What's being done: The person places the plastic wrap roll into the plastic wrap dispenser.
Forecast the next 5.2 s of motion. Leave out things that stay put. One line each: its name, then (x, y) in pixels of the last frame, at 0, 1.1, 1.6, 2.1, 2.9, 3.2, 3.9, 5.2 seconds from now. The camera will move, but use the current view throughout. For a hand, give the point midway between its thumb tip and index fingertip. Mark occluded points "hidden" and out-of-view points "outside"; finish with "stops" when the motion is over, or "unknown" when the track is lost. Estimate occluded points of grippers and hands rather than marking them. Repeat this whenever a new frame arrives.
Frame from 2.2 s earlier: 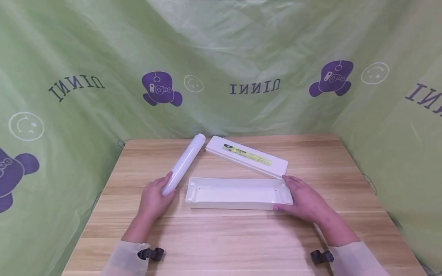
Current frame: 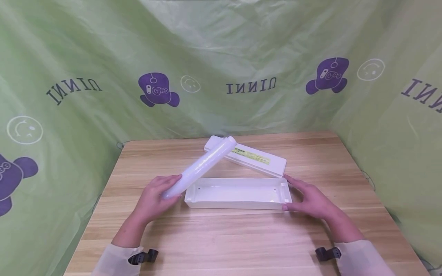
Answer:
plastic wrap roll: (200, 168) (216, 179) (219, 181) (222, 184) (227, 187) (228, 188) (233, 190) (239, 191)
left hand: (179, 187) (192, 193) (195, 194) (197, 196) (201, 197) (203, 197) (208, 197) (214, 198)

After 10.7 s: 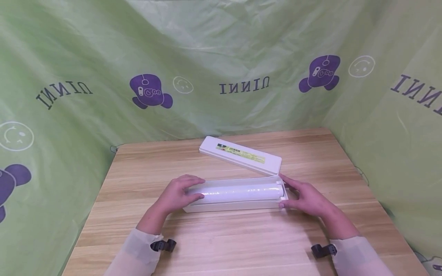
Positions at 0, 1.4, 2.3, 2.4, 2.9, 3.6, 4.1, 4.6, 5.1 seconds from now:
left hand: (203, 191) (196, 191) (191, 194) stops
right hand: (281, 190) (281, 190) (281, 190) (281, 190) (281, 190) (281, 190) (282, 190) (282, 182) (283, 174)

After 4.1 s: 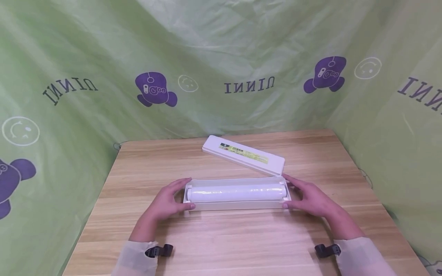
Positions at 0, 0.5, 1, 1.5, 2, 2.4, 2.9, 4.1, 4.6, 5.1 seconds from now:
right hand: (285, 190) (285, 183) (286, 175) (288, 169) (285, 165) (283, 163) (281, 161) (275, 162) (273, 163) (271, 163)

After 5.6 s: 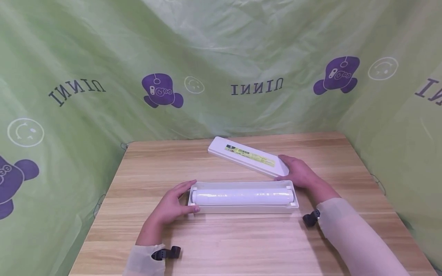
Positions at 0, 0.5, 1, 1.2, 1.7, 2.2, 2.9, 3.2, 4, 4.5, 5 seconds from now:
white dispenser lid with yellow label: (250, 157) (250, 157) (250, 157) (251, 156) (252, 155) (252, 155) (249, 160) (246, 163) (240, 172) (239, 175) (240, 178)
right hand: (278, 167) (278, 167) (280, 165) (282, 165) (284, 163) (286, 164) (284, 168) (282, 169) (277, 175) (277, 177) (278, 181)

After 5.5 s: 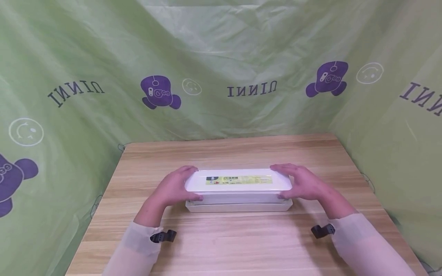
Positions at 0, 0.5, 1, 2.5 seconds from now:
white dispenser lid with yellow label: (239, 181) (240, 184) (240, 188) (239, 190)
left hand: (200, 184) (200, 189) (201, 192) (198, 195)
right hand: (275, 182) (277, 186) (277, 189) (276, 195)

